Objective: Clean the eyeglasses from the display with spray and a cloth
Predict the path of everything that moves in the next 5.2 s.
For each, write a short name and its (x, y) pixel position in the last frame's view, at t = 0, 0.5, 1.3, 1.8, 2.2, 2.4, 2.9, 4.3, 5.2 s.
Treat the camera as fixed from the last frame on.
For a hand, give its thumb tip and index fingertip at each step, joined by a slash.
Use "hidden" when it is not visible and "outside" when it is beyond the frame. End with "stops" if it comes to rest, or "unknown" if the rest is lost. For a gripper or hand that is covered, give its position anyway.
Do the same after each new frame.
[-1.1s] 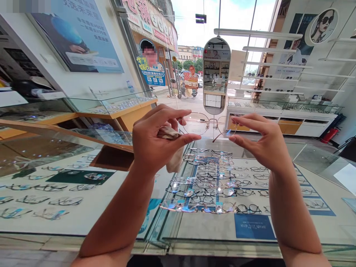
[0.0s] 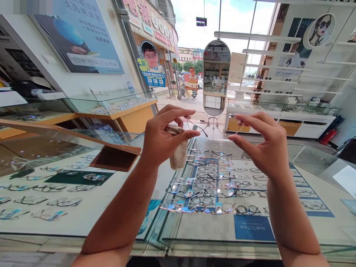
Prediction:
thin metal-rimmed eyeglasses: (213, 124) (214, 122) (213, 124) (212, 124) (213, 123) (213, 124) (213, 126) (213, 121) (210, 115)
left hand: (203, 133)/(196, 111) (204, 132)/(195, 111) (206, 135)/(196, 112) (202, 131)/(196, 114) (204, 131)/(197, 115) (204, 131)/(198, 117) (206, 133)/(196, 120) (205, 128)/(196, 109) (204, 127)/(183, 105)
right hand: (228, 135)/(229, 117) (229, 132)/(229, 113) (226, 134)/(225, 118) (226, 133)/(230, 115) (227, 133)/(229, 116) (227, 133)/(230, 116) (227, 135)/(226, 122) (229, 129)/(229, 112) (235, 124)/(232, 107)

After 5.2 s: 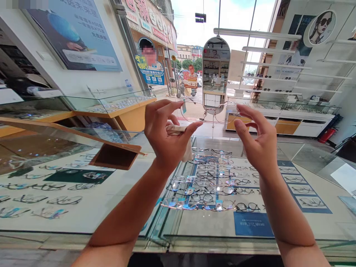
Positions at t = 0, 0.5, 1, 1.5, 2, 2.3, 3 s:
thin metal-rimmed eyeglasses: (210, 113) (212, 115) (214, 116) (216, 117) (216, 117) (229, 118) (227, 118)
beige cleaning cloth: (185, 147) (187, 149) (189, 150) (190, 150) (191, 155) (197, 174) (195, 176)
left hand: (204, 125)/(183, 103) (206, 128)/(186, 106) (207, 127)/(189, 106) (210, 128)/(192, 108) (203, 119)/(194, 110) (212, 119)/(215, 129) (217, 125)/(221, 141)
right hand: (235, 122)/(232, 105) (242, 116)/(237, 114) (243, 116)/(240, 114) (242, 114)/(242, 114) (242, 115)/(237, 114) (222, 133)/(220, 116) (228, 129)/(224, 126)

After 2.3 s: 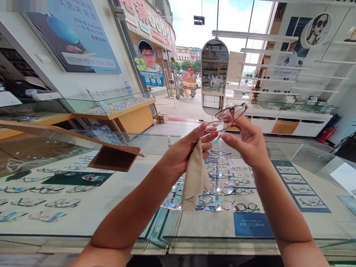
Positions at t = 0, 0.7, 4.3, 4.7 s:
beige cleaning cloth: (195, 175) (193, 177) outside (194, 190)
left hand: (210, 121)/(214, 130) (215, 126)/(219, 142) outside (195, 165)/(188, 167)
right hand: (220, 134)/(218, 118) (226, 130)/(222, 127) (228, 156)/(222, 156) (230, 156)/(222, 153)

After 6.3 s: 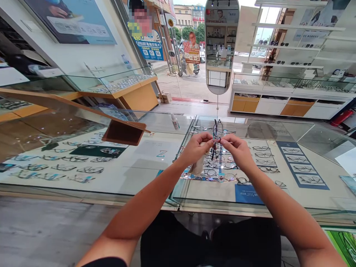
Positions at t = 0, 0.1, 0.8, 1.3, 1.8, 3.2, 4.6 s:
black round-rimmed eyeglasses: (216, 139) (217, 139) (230, 139) (228, 135) (220, 143) (245, 125) (257, 129)
beige cleaning cloth: (196, 166) (196, 166) (192, 159) (200, 147) (200, 146) (194, 150) (170, 141)
left hand: (219, 142)/(212, 144) (218, 143)/(212, 145) (203, 127)/(200, 133) (213, 139)/(211, 136) (215, 139)/(208, 121) (195, 122)/(191, 121) (170, 125)/(171, 120)
right hand: (220, 140)/(219, 144) (219, 140)/(219, 143) (232, 139)/(236, 140) (229, 134)/(231, 137) (219, 142)/(223, 145) (247, 123)/(246, 125) (252, 129)/(252, 131)

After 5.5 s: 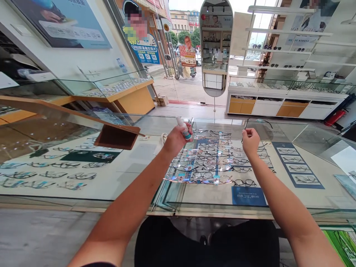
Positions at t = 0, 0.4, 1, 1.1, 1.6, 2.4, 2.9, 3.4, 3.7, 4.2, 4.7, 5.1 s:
black round-rimmed eyeglasses: (248, 128) (223, 136) (211, 144) (215, 139) (225, 133) (231, 131) (233, 131) (233, 131) (233, 130) (234, 130) (234, 127) (232, 95)
beige cleaning cloth: (164, 141) (164, 141) (164, 141) (164, 141) (164, 141) (164, 141) (164, 141) (164, 141) (168, 150) (165, 136) (163, 131) (215, 121)
small white spray bottle: (184, 129) (187, 133) (193, 139) (190, 138) (200, 145) (143, 128) (142, 130) stops
left hand: (185, 125)/(187, 126) (186, 121)/(195, 135) (203, 136)/(202, 140) (200, 134)/(201, 139) (210, 144)/(206, 145) (151, 131)/(146, 126) (150, 126)/(141, 122) (166, 129)/(169, 124) (170, 138)/(170, 138) (163, 128)/(160, 122) (168, 109)/(167, 110) (203, 97)/(201, 99)
right hand: (243, 130)/(243, 132) (221, 137)/(223, 140) (210, 146)/(214, 150) (214, 143)/(217, 146) (219, 138)/(223, 141) (234, 128)/(234, 130) (235, 126)/(235, 129) (235, 128)/(235, 130) (235, 128)/(234, 131) (235, 128)/(234, 130) (234, 124)/(233, 127) (231, 87)/(228, 93)

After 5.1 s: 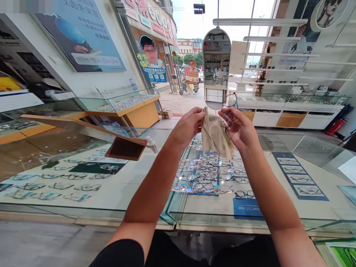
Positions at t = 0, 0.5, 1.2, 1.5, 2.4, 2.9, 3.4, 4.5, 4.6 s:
black round-rimmed eyeglasses: (230, 111) (219, 118) (216, 121) (214, 122) (220, 113) (220, 113) (219, 112) (219, 115) (220, 115)
beige cleaning cloth: (215, 135) (202, 133) (196, 133) (195, 134) (214, 140) (214, 142) (215, 141) (218, 140) (219, 138)
left hand: (205, 113)/(203, 115) (199, 120)/(199, 123) (198, 119)/(205, 118) (196, 118)/(204, 117) (221, 131)/(220, 132) (223, 127)/(223, 132) (228, 127)/(220, 128) (224, 125)/(225, 130) (226, 129)/(225, 129)
right hand: (228, 105)/(226, 110) (221, 114)/(221, 117) (217, 116)/(218, 120) (214, 119)/(216, 122) (220, 114)/(221, 117) stops

